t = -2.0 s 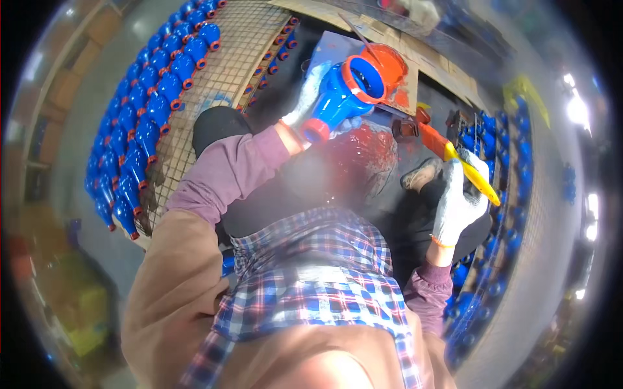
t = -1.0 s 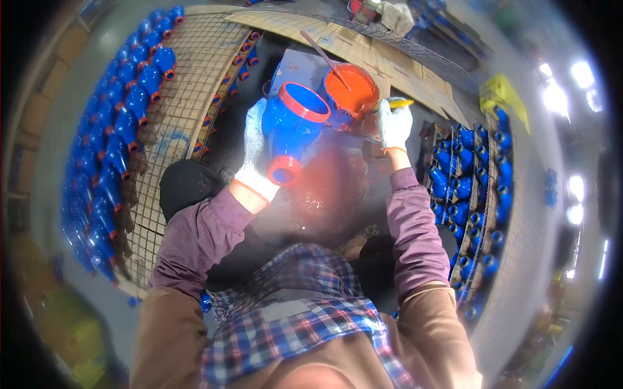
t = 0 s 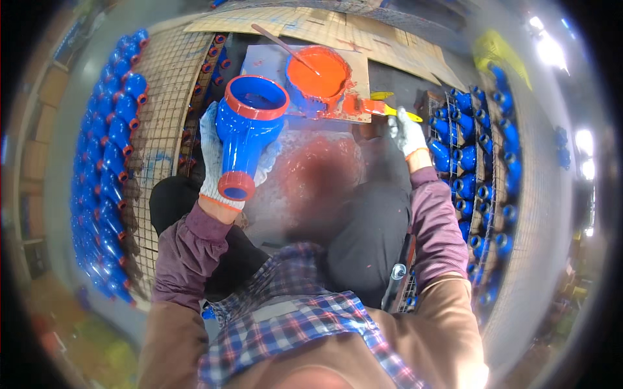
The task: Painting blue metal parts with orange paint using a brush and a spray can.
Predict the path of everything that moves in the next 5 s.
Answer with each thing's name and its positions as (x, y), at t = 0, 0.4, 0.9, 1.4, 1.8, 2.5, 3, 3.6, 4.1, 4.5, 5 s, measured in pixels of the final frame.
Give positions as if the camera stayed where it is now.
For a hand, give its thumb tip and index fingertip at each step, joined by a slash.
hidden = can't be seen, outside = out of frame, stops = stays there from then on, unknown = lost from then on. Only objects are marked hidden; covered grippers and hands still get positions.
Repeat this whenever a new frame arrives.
blue metal valve body with orange rims: (248, 131) (250, 125) (271, 138) (267, 148) (292, 147) (301, 167) (311, 177) (316, 179) (314, 178) (315, 182) (315, 185)
thin metal file: hidden hidden hidden hidden hidden (460, 214) (331, 170) (328, 159) (335, 172) (330, 159) (341, 166)
left hand: (211, 109)/(252, 102) (232, 104)/(282, 106) (266, 125)/(296, 113) (285, 143)/(283, 127) (278, 123)/(295, 123) (311, 206)/(289, 138) (311, 221)/(291, 159) (319, 214)/(300, 159) (319, 208)/(300, 156) (322, 213)/(307, 159) (324, 213)/(307, 163)
right hand: (400, 109)/(395, 112) (391, 132)/(384, 136) (387, 294)/(383, 296) (340, 290)/(342, 287) (333, 284)/(335, 280) (449, 250)/(461, 228) (367, 214)/(351, 188) (363, 206)/(349, 179) (366, 207)/(352, 180) (364, 199)/(352, 175) (369, 196)/(360, 178)

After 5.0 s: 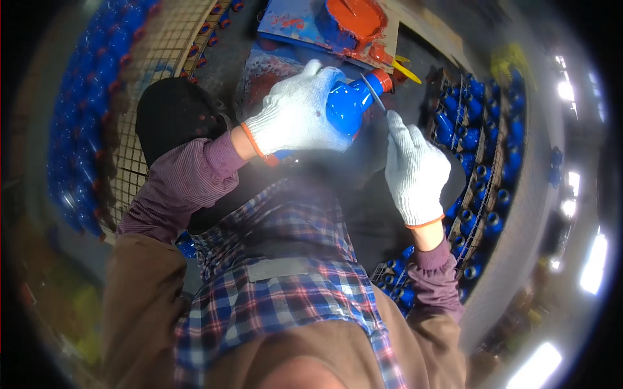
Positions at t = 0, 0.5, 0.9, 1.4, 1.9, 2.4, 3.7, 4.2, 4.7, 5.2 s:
blue metal valve body with orange rims: (347, 105) (350, 110) (353, 113) (352, 112) (356, 114) (355, 116) (353, 119) (350, 117) (352, 116) (363, 97)
thin metal file: (375, 94) (368, 88) (376, 106) (373, 92) (375, 91) (379, 106) (380, 111) (374, 98) (377, 105) (449, 110)
left hand: (349, 137)/(344, 81) (351, 144)/(349, 87) (353, 141)/(349, 87) (355, 144)/(354, 85) (356, 143)/(348, 90) (353, 145)/(348, 92) (356, 150)/(356, 95) (352, 148)/(349, 93) (352, 147)/(349, 92) (363, 132)/(355, 69)
right hand: (397, 131)/(391, 111) (392, 140)/(387, 114) (395, 142)/(389, 115) (396, 140)/(391, 114) (398, 141)/(394, 113) (400, 147)/(396, 120) (400, 152)/(397, 127) (397, 145)/(394, 120) (400, 151)/(397, 127) (411, 126)/(433, 120)

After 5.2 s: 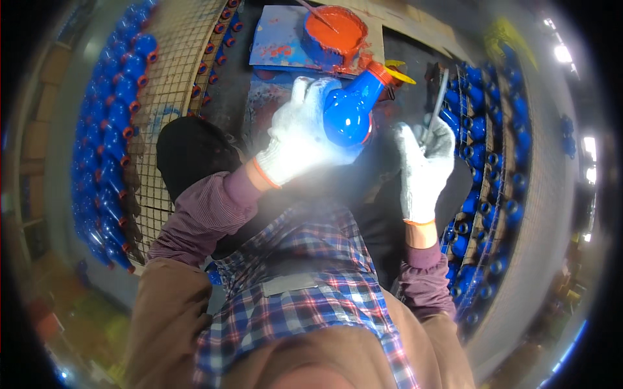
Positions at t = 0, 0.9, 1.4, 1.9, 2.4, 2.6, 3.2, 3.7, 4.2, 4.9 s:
blue metal valve body with orange rims: (349, 112) (347, 110) (302, 99) (293, 86) (292, 84) (291, 84) (299, 86) (294, 88) (290, 92) (309, 103)
thin metal file: (437, 105) (458, 102) hidden hidden hidden hidden hidden hidden hidden hidden
spray paint can: hidden hidden (409, 238) (409, 238) (404, 235) (406, 236) (409, 233) (495, 261) (449, 259) (408, 245)
left hand: (356, 145)/(335, 87) (353, 144)/(335, 78) (293, 72)/(304, 71) (283, 57)/(303, 72) (271, 55)/(293, 66) (269, 56)/(294, 65) (283, 60)/(297, 64) (278, 64)/(297, 65) (272, 69)/(289, 68) (308, 88)/(311, 82)
right hand: (403, 130)/(425, 118) (412, 121)/(446, 111) (401, 258)/(402, 257) (364, 259)/(378, 256) (384, 227)/(405, 236) (388, 226)/(407, 235) (389, 225)/(406, 226) (471, 246)/(497, 247) (397, 246)/(443, 212) (395, 242)/(436, 203)

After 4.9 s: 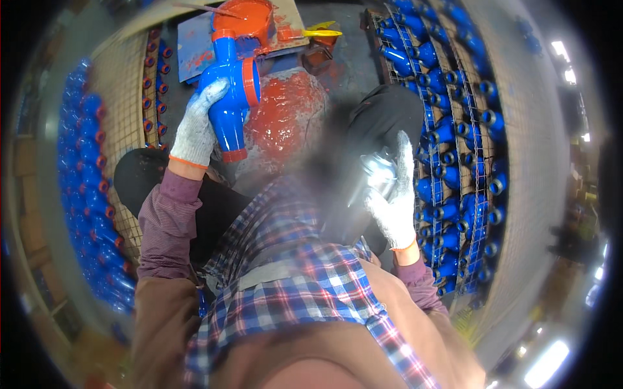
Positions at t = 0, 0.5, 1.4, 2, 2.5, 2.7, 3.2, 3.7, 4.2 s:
blue metal valve body with orange rims: (230, 94) (237, 84) (244, 75) (252, 76) (252, 77) (251, 78) (249, 79) stops
spray paint can: (362, 193) (347, 195) (309, 160) (276, 129) (279, 136) (282, 150) (291, 154) (278, 139) (295, 158)
left hand: (219, 81)/(228, 74) (248, 91)/(238, 71) (270, 101)/(221, 66) (264, 104)/(225, 67) (263, 104)/(226, 67) (260, 102)/(224, 65) (264, 100)/(222, 67) (274, 112)/(234, 66) (260, 98)/(220, 66)
right hand: (361, 195)/(396, 140) (351, 195)/(384, 141) (315, 166)/(333, 107) (288, 144)/(286, 88) (291, 151)/(290, 96) (297, 164)/(295, 108) (307, 169)/(308, 112) (293, 157)/(292, 97) (306, 172)/(313, 115)

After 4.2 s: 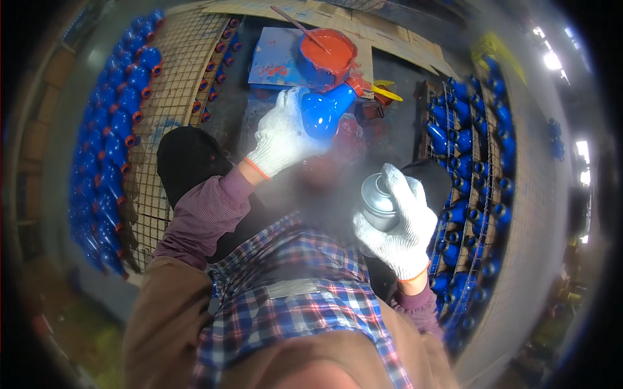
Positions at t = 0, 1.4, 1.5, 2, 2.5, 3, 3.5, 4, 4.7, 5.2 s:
blue metal valve body with orange rims: (323, 112) (323, 113) (324, 113) (320, 111) (314, 96) (312, 91) (321, 97) stops
spray paint can: (379, 202) (376, 199) (373, 194) (381, 202) (390, 214) (385, 213) (364, 178) (375, 189) (401, 208) (445, 237)
left hand: (330, 134)/(305, 89) (334, 139)/(305, 91) (333, 139)/(304, 91) (330, 135)/(303, 89) (331, 129)/(296, 81) (328, 125)/(303, 72) (327, 128)/(305, 78) (329, 131)/(308, 80) (332, 135)/(310, 83) (335, 126)/(318, 92)
right hand: (357, 214)/(383, 171) (354, 211)/(381, 169) (352, 206)/(379, 163) (359, 214)/(387, 173) (374, 216)/(410, 180) (366, 219)/(402, 181) (348, 189)/(371, 148) (354, 197)/(380, 158) (381, 214)/(415, 179) (436, 233)/(474, 222)

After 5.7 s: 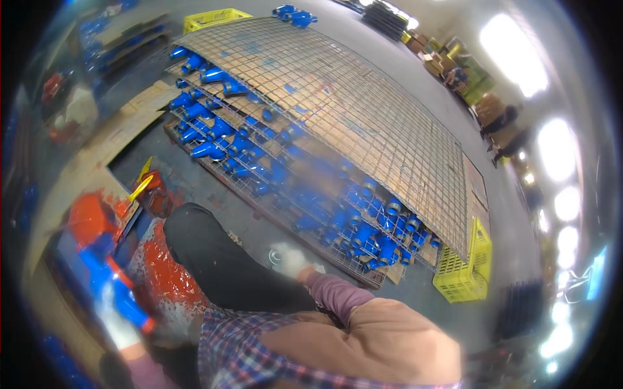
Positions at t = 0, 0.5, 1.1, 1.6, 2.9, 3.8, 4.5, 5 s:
blue metal valve body with orange rims: (112, 287) (103, 277) (97, 289) (78, 309) (89, 309) (118, 294) (129, 279) (130, 293)
yellow-handled paintbrush: (136, 192) (136, 192) (136, 192) (136, 192) (95, 192) (106, 212) (131, 246) (146, 244)
left hand: (107, 286)/(106, 278) (93, 287)/(100, 278) (86, 293)/(85, 281) (70, 309)/(70, 297) (106, 315)/(80, 308) (119, 298)/(100, 277) (139, 295)/(111, 274) (139, 298)/(122, 281)
right hand: (274, 267)/(272, 247) (281, 271)/(278, 255) (277, 248)/(277, 240) (185, 202)/(182, 190) (92, 193)/(98, 184) (103, 209)/(107, 204) (133, 251)/(124, 245) (156, 251)/(145, 245)

